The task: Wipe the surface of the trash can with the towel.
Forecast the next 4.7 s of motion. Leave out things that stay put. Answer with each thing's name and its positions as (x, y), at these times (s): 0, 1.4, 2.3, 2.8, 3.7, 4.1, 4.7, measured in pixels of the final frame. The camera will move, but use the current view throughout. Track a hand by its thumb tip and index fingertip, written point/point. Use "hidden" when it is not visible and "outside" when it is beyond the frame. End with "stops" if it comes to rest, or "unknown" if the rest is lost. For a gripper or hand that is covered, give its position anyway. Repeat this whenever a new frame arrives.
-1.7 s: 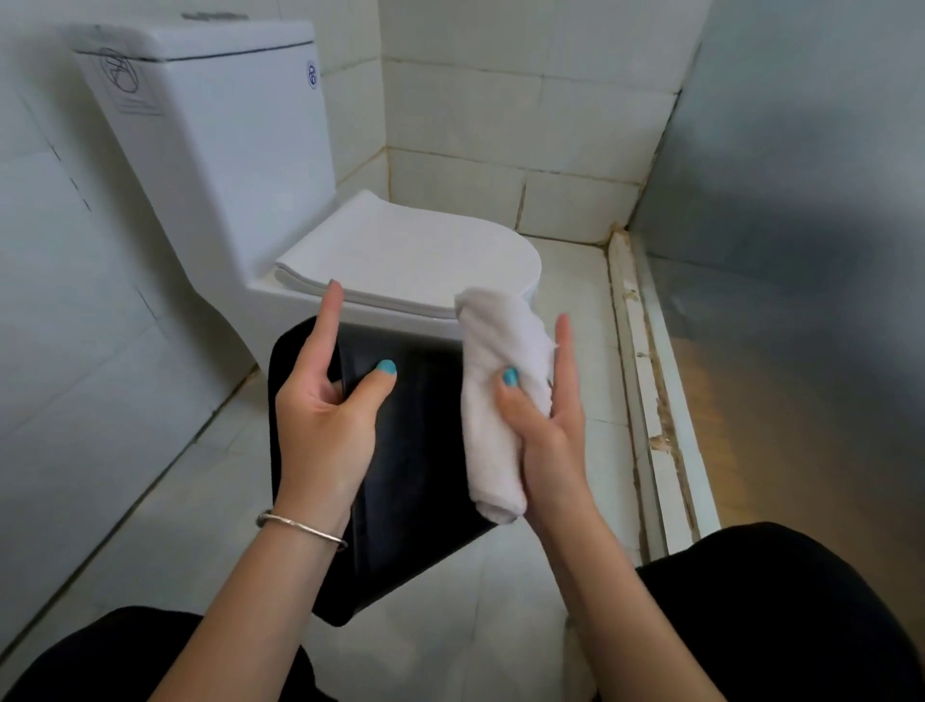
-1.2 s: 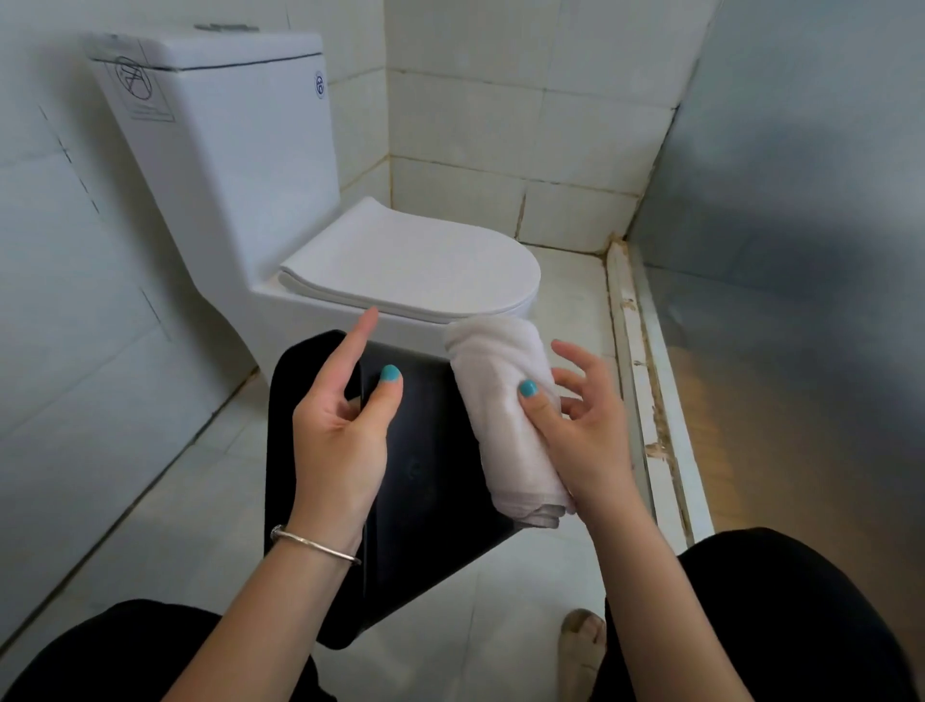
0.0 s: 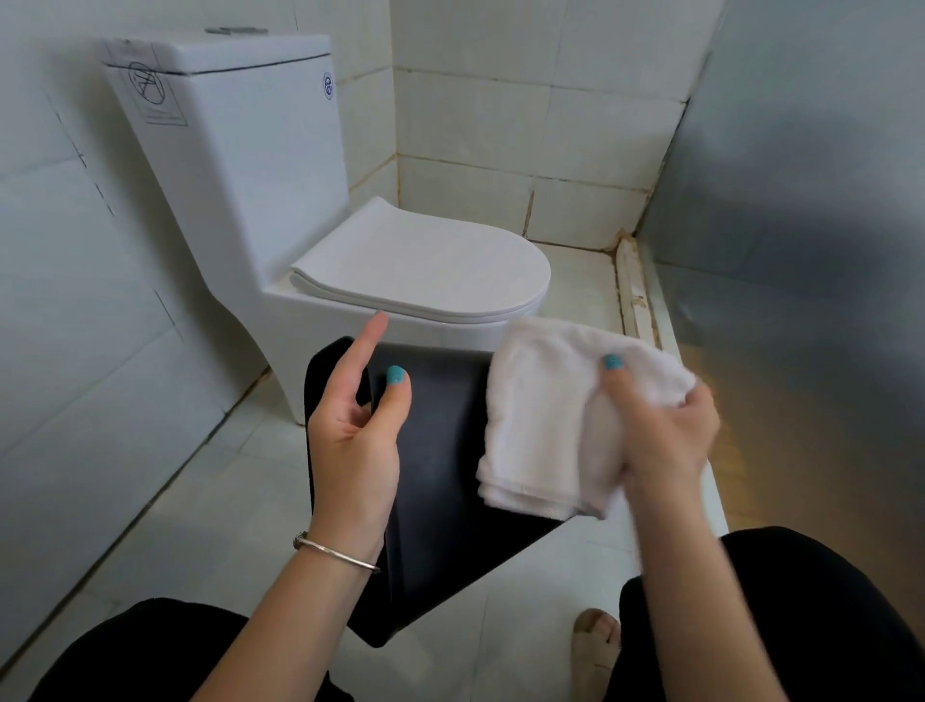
black plastic trash can: (426, 470) (446, 441) (442, 444) (458, 448) (502, 467) (508, 478) (488, 480)
white towel: (571, 417) (543, 553) (568, 521) (645, 568) (687, 543) (693, 542) (674, 548)
left hand: (404, 372)/(387, 310) (374, 373)/(322, 316) (398, 379)/(409, 388) (375, 418)/(375, 383) (399, 440)/(413, 436) (411, 415)/(410, 389) (420, 439)/(416, 392)
right hand: (617, 358)/(653, 360) (535, 524)/(539, 498) (603, 437)/(592, 424) (685, 566)/(645, 550) (758, 467)/(666, 445) (753, 476)/(666, 450) (743, 479)/(660, 459)

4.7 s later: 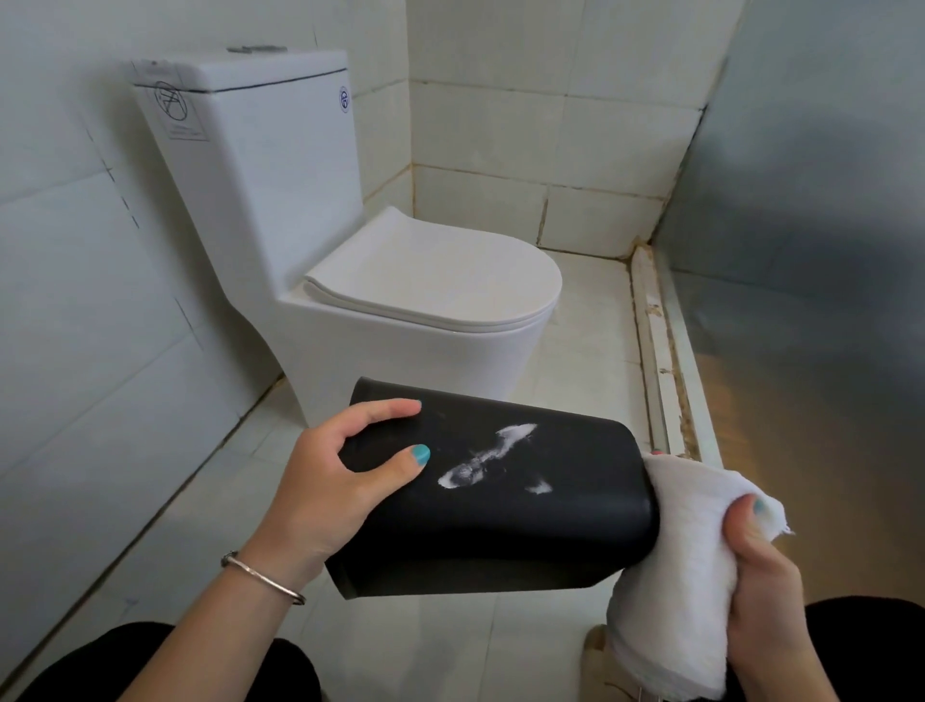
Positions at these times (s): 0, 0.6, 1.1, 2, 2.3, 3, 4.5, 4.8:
black plastic trash can: (491, 492) (435, 441) (439, 447) (450, 459) (443, 444) (438, 456) (434, 438) (427, 446)
white towel: (682, 567) (601, 457) (589, 476) (601, 508) (595, 463) (596, 461) (549, 473) (574, 471)
left hand: (423, 450)/(420, 403) (399, 428)/(367, 355) (417, 448)/(422, 367) (374, 414)/(374, 367) (382, 405)/(386, 361) (438, 427)/(431, 369) (467, 413)/(469, 357) (459, 417)/(461, 359)
right hand: (754, 498)/(669, 474) (619, 386)/(622, 376) (599, 418)/(623, 410) (608, 451)/(621, 445) (593, 404)/(618, 396) (598, 395)/(621, 391) (549, 399)/(560, 394) (571, 392)/(581, 408)

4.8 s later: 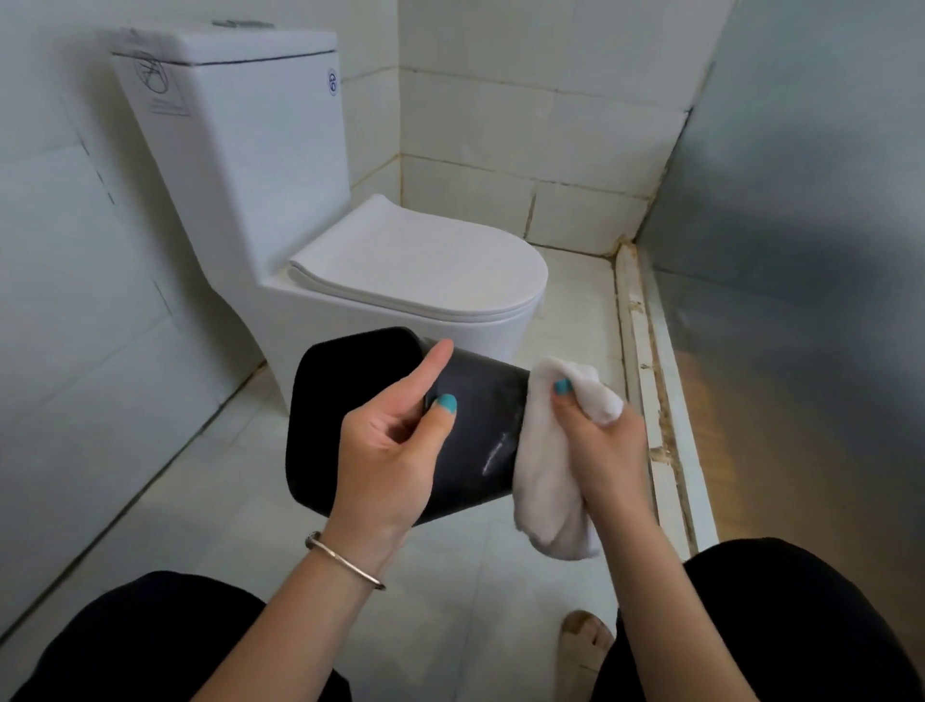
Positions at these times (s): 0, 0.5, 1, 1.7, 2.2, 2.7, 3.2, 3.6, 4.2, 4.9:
black plastic trash can: (412, 427) (382, 426) (397, 427) (386, 422) (392, 439) (388, 422) (369, 430) (391, 459) (411, 465) (376, 440)
white towel: (555, 456) (488, 471) (525, 463) (519, 444) (503, 432) (525, 409) (478, 402) (505, 392) (485, 395) (524, 423)
left hand: (444, 400)/(447, 341) (404, 395)/(398, 340) (426, 402)/(422, 345) (423, 396)/(423, 342) (441, 413)/(434, 359) (463, 412)/(458, 353) (438, 412)/(437, 354) (449, 435)/(458, 375) (447, 438)/(467, 379) (434, 405)/(445, 362)
right hand: (554, 379)/(563, 394) (490, 407)/(499, 408) (529, 389)/(533, 396) (530, 391)/(539, 405) (514, 391)/(511, 396) (536, 366)/(535, 378) (480, 361)/(486, 373) (510, 344)/(507, 367) (492, 363)/(488, 363) (541, 401)/(548, 388)

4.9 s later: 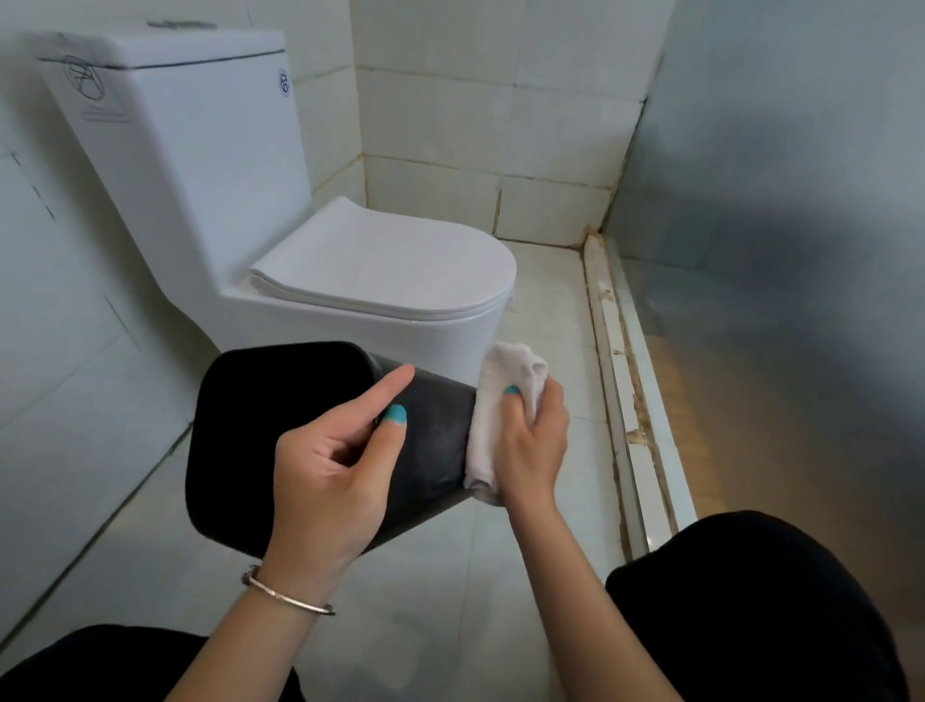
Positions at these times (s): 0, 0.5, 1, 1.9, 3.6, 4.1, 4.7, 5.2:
black plastic trash can: (344, 446) (339, 430) (324, 439) (295, 382) (430, 466) (419, 451) (404, 429) (387, 413)
white towel: (499, 417) (465, 398) (431, 407) (440, 374) hidden hidden (658, 375) (576, 403)
left hand: (403, 406)/(410, 362) (358, 381)/(367, 340) (353, 389)/(355, 349) (302, 352)/(272, 299) (294, 388)/(310, 368) unknown
right hand: (514, 394)/(521, 380) (484, 376)/(500, 355) (449, 390)/(459, 355) (461, 365)/(473, 345) unknown

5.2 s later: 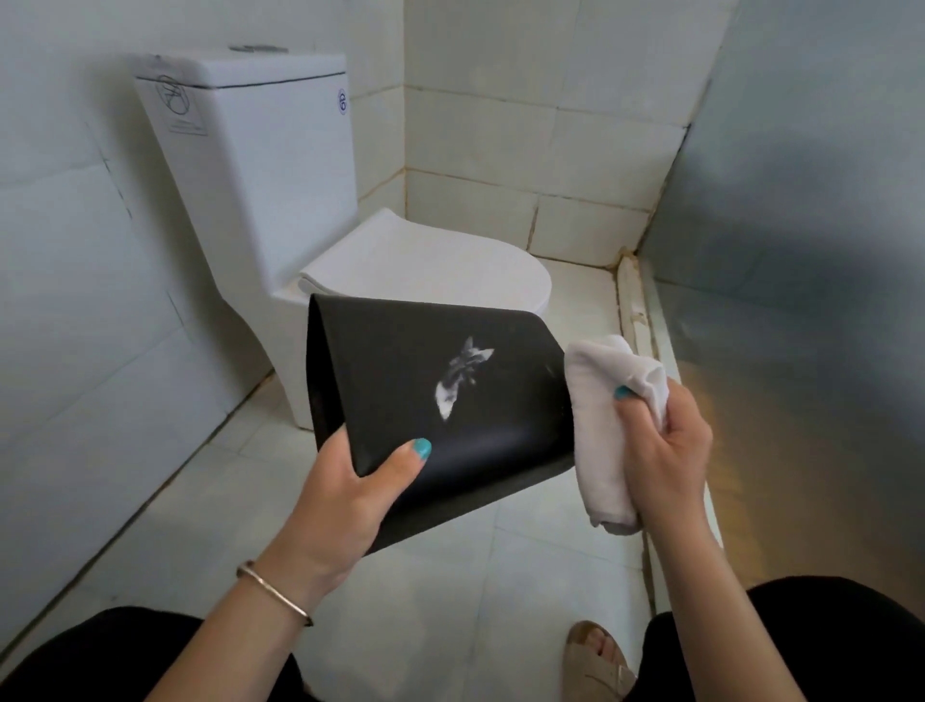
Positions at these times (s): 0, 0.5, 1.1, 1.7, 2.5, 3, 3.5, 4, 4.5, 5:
black plastic trash can: (431, 417) (444, 417) (437, 496) (432, 450) (436, 430) (457, 411) (454, 395) (449, 421) (438, 441) (424, 446)
white towel: (610, 423) (629, 446) (630, 461) (530, 468) (567, 457) (608, 454) (573, 444) (600, 444) (579, 470) (560, 473)
left hand: (431, 453)/(423, 405) (435, 466)/(396, 362) (422, 492)/(432, 399) (440, 476)/(417, 379) (472, 474)/(436, 362) (498, 471)/(479, 353) (498, 458)/(482, 344) (488, 488)/(490, 365) (465, 488)/(428, 353) (473, 484)/(425, 362)
right hand: (624, 390)/(625, 384) (650, 422)/(652, 443) (649, 446)/(652, 468) (545, 442)/(551, 422) (584, 429)/(588, 434) (624, 422)/(625, 445) (590, 415)/(591, 432) (608, 410)/(601, 426) (558, 441)/(586, 426) (547, 445)/(563, 442)

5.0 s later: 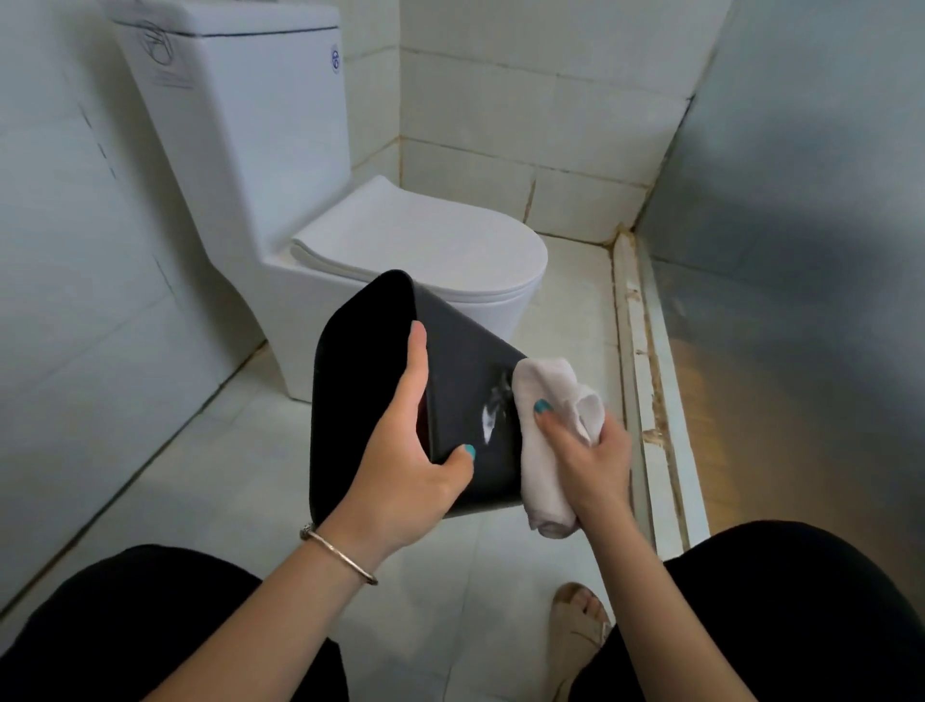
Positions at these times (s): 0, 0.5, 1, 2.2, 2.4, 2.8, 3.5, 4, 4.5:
black plastic trash can: (419, 405) (419, 383) (426, 376) (437, 352) (448, 367) (443, 368) (431, 385) (431, 367) (429, 367)
white towel: (552, 437) (544, 414) (552, 394) (565, 378) (595, 373) (566, 378) (551, 392) (578, 380) (548, 400)
left hand: (467, 443)/(420, 321) (466, 440)/(449, 337) (466, 434)/(454, 335) (478, 431)/(474, 328) (478, 442)/(479, 340) (477, 437)/(481, 341) (459, 449)/(466, 348) (467, 448)/(473, 344) (467, 445)/(473, 343)
right hand: (540, 409)/(556, 407) (531, 382)/(551, 375) (548, 365)/(560, 362) (557, 346)/(575, 341) (588, 339)/(598, 340) (583, 321)/(589, 340) (529, 370)/(564, 299) (573, 354)/(604, 299) (547, 382)/(560, 322)

